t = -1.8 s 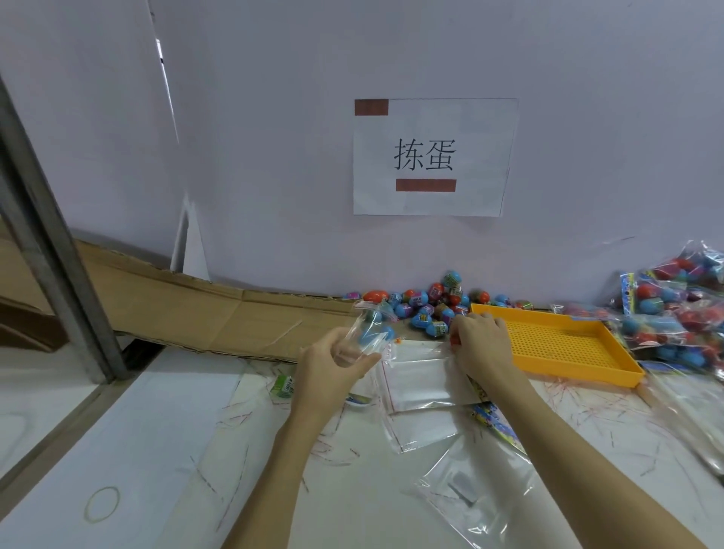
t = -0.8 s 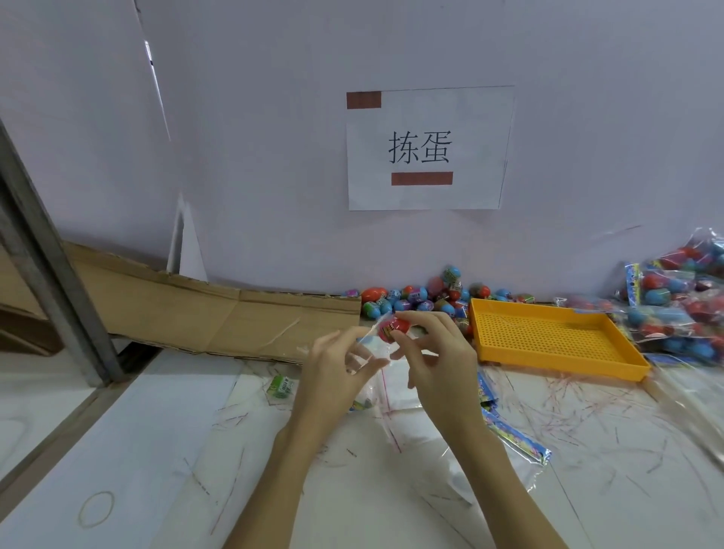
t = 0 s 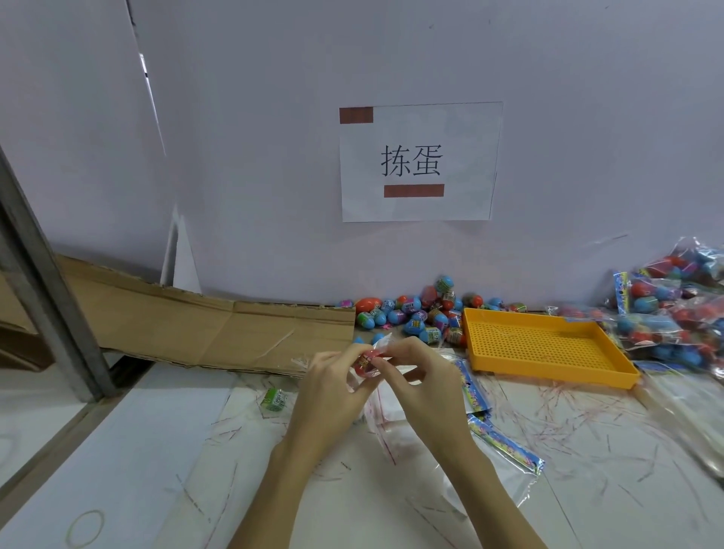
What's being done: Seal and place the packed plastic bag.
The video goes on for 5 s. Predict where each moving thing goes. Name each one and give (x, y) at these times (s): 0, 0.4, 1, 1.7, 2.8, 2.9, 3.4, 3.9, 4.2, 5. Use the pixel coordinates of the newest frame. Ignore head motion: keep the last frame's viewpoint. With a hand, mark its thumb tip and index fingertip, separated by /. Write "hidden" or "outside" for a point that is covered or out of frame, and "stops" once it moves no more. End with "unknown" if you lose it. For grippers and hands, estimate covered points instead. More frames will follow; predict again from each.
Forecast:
clear plastic bag with colorful header: (370, 364) (369, 366) (370, 364) (364, 376) (363, 348) (357, 339) (321, 337) (339, 349) (350, 352) (360, 366)
red toy egg: (366, 362) (376, 356) (366, 368) hidden (337, 361) (323, 353) (313, 351) (327, 364) (333, 366) (345, 373)
blue and green toy egg: hidden hidden hidden hidden hidden hidden hidden (404, 311) (376, 326) (369, 359)
left hand: (380, 372)/(374, 346) (386, 373)/(377, 344) (379, 370)/(378, 353) (371, 381)/(381, 341) (364, 373)/(358, 351) (354, 362)/(343, 343) (335, 339)/(325, 343) (358, 360)/(338, 346) (365, 368)/(350, 345) (381, 379)/(371, 348)
right hand: (373, 359)/(380, 352) (377, 361)/(381, 345) (374, 362)/(370, 346) (363, 375)/(346, 380) (405, 342)/(394, 338) (416, 350)/(405, 337) (430, 331)/(424, 315) (403, 313)/(411, 299) (377, 338)/(391, 314) (380, 363)/(368, 343)

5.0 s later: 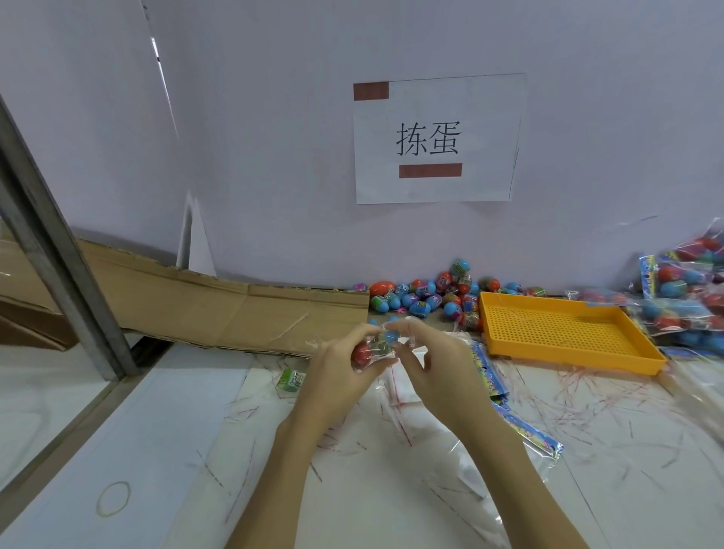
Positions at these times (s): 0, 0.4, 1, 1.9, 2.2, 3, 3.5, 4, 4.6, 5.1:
clear plastic bag with colorful header: (376, 349) (378, 350) (388, 341) (412, 347) (382, 341) (342, 340) (359, 341) (377, 337) (381, 339) (383, 351)
red toy egg: (361, 355) (363, 355) (363, 353) (402, 347) (361, 357) (338, 349) (350, 356) (359, 354) (366, 358) hidden
blue and green toy egg: (385, 342) (384, 346) (396, 353) (415, 364) (397, 358) (354, 342) (365, 353) (374, 350) hidden hidden
blue toy egg: hidden hidden hidden hidden hidden hidden (422, 305) (416, 303) (384, 334) (384, 350)
left hand: (397, 361)/(386, 330) (396, 360)/(387, 333) (388, 355)/(380, 320) (410, 372)/(377, 299) (384, 366)/(384, 320) (377, 342)/(352, 324) (386, 353)/(363, 329) (395, 354)/(372, 317) (392, 347)/(382, 311) (398, 353)/(395, 325)
right hand: (396, 345)/(384, 325) (402, 348)/(386, 334) (383, 357)/(379, 350) (417, 332)/(412, 321) (374, 358)/(362, 349) (404, 320)/(399, 288) (418, 310)/(419, 288) (407, 316)/(419, 285) (390, 343)/(384, 321) (392, 344)/(397, 337)

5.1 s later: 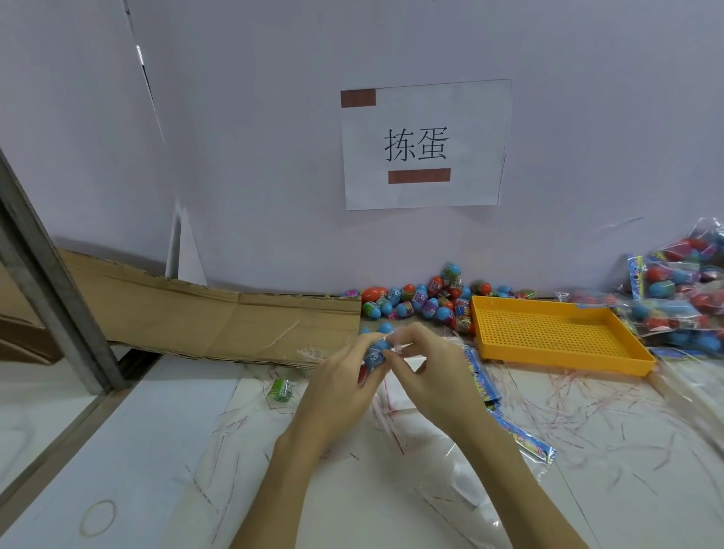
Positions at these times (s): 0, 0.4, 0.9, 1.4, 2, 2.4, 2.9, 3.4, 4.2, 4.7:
clear plastic bag with colorful header: (373, 359) (370, 360) (372, 347) (371, 353) (372, 354) (367, 349) (352, 356) (360, 349) (376, 348) (375, 349)
red toy egg: hidden hidden hidden hidden (357, 374) (351, 375) (344, 375) (335, 360) (352, 365) (348, 363)
blue and green toy egg: hidden hidden hidden hidden hidden hidden (361, 369) (364, 368) (373, 370) (379, 372)
blue toy egg: (374, 358) (369, 360) (360, 360) (360, 366) (368, 356) (361, 355) (337, 341) (346, 342) (367, 348) (364, 344)
blue and purple toy egg: hidden hidden hidden hidden hidden hidden hidden (437, 300) (400, 330) (388, 340)
left hand: (389, 361)/(385, 332) (385, 360)/(386, 332) (383, 364)/(371, 326) (385, 362)/(374, 313) (393, 363)/(380, 336) (385, 360)/(376, 353) (357, 336)/(344, 330) (364, 342)/(354, 334) (385, 357)/(380, 324) (382, 347)/(377, 320)
right hand: (382, 351)/(387, 344) (380, 354)/(375, 348) (366, 361)/(370, 353) (368, 361)/(367, 355) (381, 346)/(378, 332) (396, 325)/(381, 327) (445, 321)/(436, 313) (429, 292)/(429, 282) (399, 338)/(395, 321) (399, 343)/(383, 327)

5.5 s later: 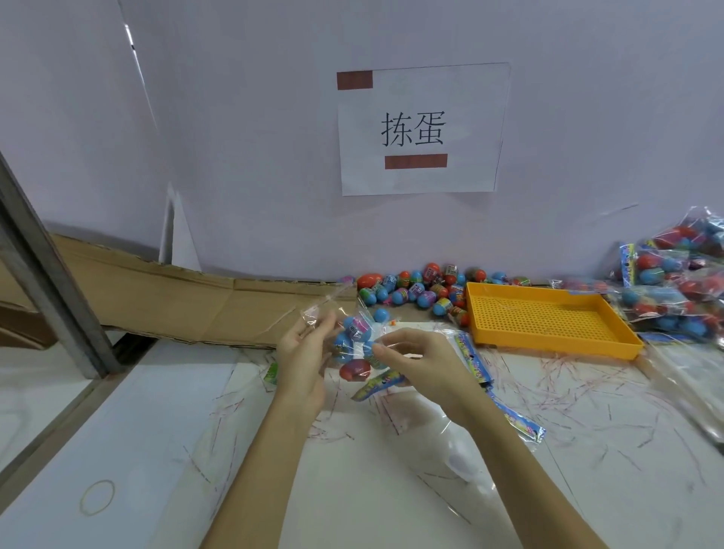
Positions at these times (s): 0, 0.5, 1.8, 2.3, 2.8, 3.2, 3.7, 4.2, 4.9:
clear plastic bag with colorful header: (351, 351) (336, 341) (389, 380) (397, 390) (395, 392) (397, 396) (359, 370) (346, 363) (366, 364)
red toy egg: (355, 370) (336, 360) (385, 392) (393, 401) (389, 403) (391, 408) (348, 384) (334, 372) (352, 376)
blue and green toy egg: (362, 345) (355, 340) hidden hidden (414, 405) (415, 410) (374, 384) (360, 372) (379, 376)
blue toy egg: (342, 345) (323, 340) (384, 368) (393, 376) (388, 378) (391, 382) (355, 358) (342, 348) (359, 352)
blue and purple toy egg: (358, 329) (334, 321) hidden hidden hidden hidden (377, 351) (364, 339) (383, 343)
left hand: (334, 313)/(336, 311) (308, 318)/(309, 326) (358, 322)/(373, 324) (380, 336)/(388, 329) (377, 338)/(386, 328) (378, 342)/(386, 334) (335, 322)/(347, 321) (320, 312)/(332, 308) (335, 315)/(347, 310)
right hand: (373, 340)/(372, 340) (391, 349)/(386, 357) (385, 328)/(381, 312) (386, 333)/(385, 325) (386, 335)/(383, 327) (389, 336)/(392, 335) (446, 319)/(445, 313) (444, 327)/(456, 347) (413, 344)/(410, 328)

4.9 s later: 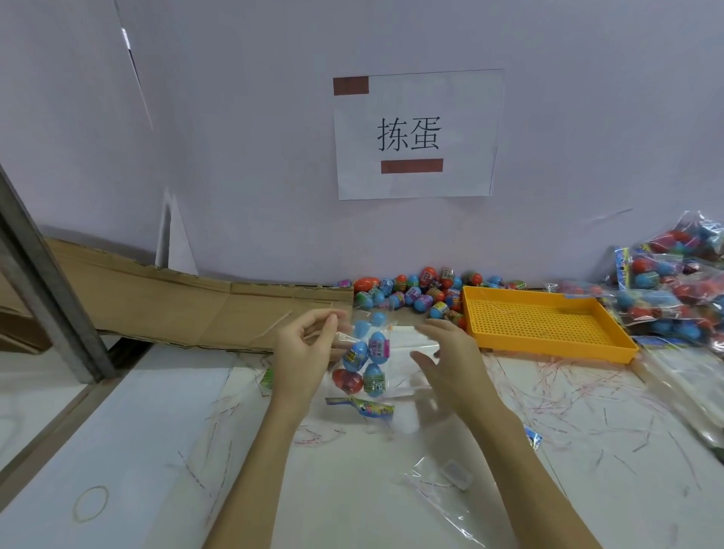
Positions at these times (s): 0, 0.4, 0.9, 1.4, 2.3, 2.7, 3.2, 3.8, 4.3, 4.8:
clear plastic bag with colorful header: (362, 368) (367, 365) (375, 371) (380, 379) (382, 375) (371, 394) (366, 356) (371, 332) (379, 375) (367, 329)
red toy egg: (347, 380) (354, 380) (362, 384) (368, 393) (369, 395) (362, 418) (377, 373) (389, 339) (391, 375) (373, 318)
blue and green toy egg: (374, 380) (380, 378) (387, 382) (394, 390) (394, 388) (385, 400) (354, 364) (361, 364) (367, 365) (355, 337)
blue toy egg: (355, 357) (362, 356) (367, 358) (371, 366) (368, 368) (352, 392) hidden hidden (368, 396) (378, 353)
blue and purple toy egg: (379, 348) (384, 346) (390, 350) (394, 356) (389, 355) (369, 373) (352, 336) (369, 370) (385, 402) (391, 337)
left hand: (331, 319)/(343, 314) (338, 319)/(347, 313) (353, 330)/(353, 326) (352, 345)/(353, 333) (352, 349)/(346, 325) (369, 341)/(374, 334) (340, 321)/(341, 319) (338, 317)/(341, 328) (366, 335)/(371, 330) (334, 330)/(331, 332)
right hand: (409, 348)/(406, 332) (395, 325)/(392, 317) (405, 328)/(401, 327) (411, 337)/(404, 328) (398, 343)/(395, 333) (376, 348)/(372, 328) (391, 328)/(388, 335) (406, 314)/(402, 311) (389, 344)/(381, 338) (413, 301)/(384, 324)

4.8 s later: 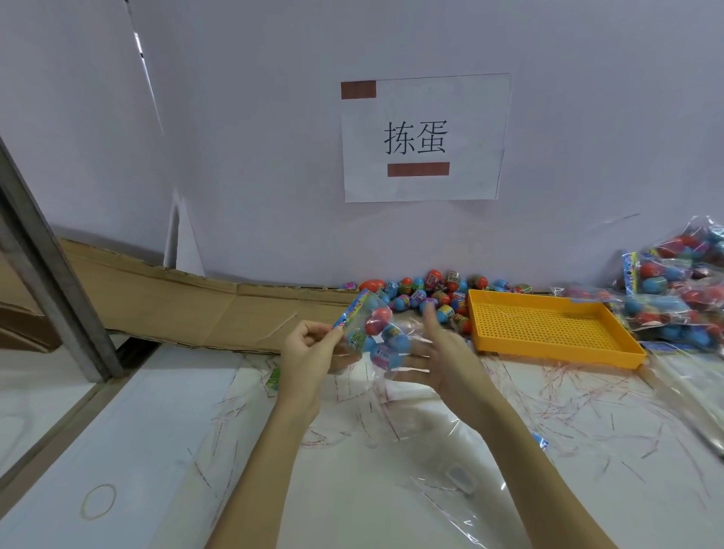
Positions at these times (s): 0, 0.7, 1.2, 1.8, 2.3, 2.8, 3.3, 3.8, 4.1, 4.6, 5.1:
clear plastic bag with colorful header: (373, 332) (370, 352) (369, 352) (705, 294) stops
red toy egg: (379, 320) (363, 342) (373, 342) hidden hidden hidden hidden hidden hidden hidden hidden
blue and green toy egg: (361, 340) (356, 369) (366, 368) hidden hidden hidden hidden hidden hidden hidden hidden
blue toy egg: (384, 355) (388, 374) (394, 371) hidden hidden hidden hidden hidden hidden hidden hidden
clear plastic bag with colorful header: (428, 370) (428, 370) (428, 370) (428, 370) (428, 370) (428, 370) (426, 364) (409, 351) (393, 371) (380, 385) (390, 367)
left hand: (339, 332)/(337, 334) (349, 311)/(353, 335) (328, 303)/(343, 319) (425, 366)/(423, 328) (353, 328)/(350, 313) (379, 344)/(382, 333) (339, 339)/(331, 334) (396, 340)/(375, 301) (375, 342)/(382, 345) (388, 354)/(384, 348) (392, 349)/(377, 325)
right hand: (419, 304)/(390, 326) (394, 328)/(381, 333) (397, 336)/(387, 351) (439, 305)/(391, 323) (465, 298)/(415, 302) (445, 303)/(399, 311) (399, 380)/(389, 369) (442, 305)/(424, 304) (444, 313)/(439, 308) (382, 357)/(388, 358) (420, 327)/(424, 332)

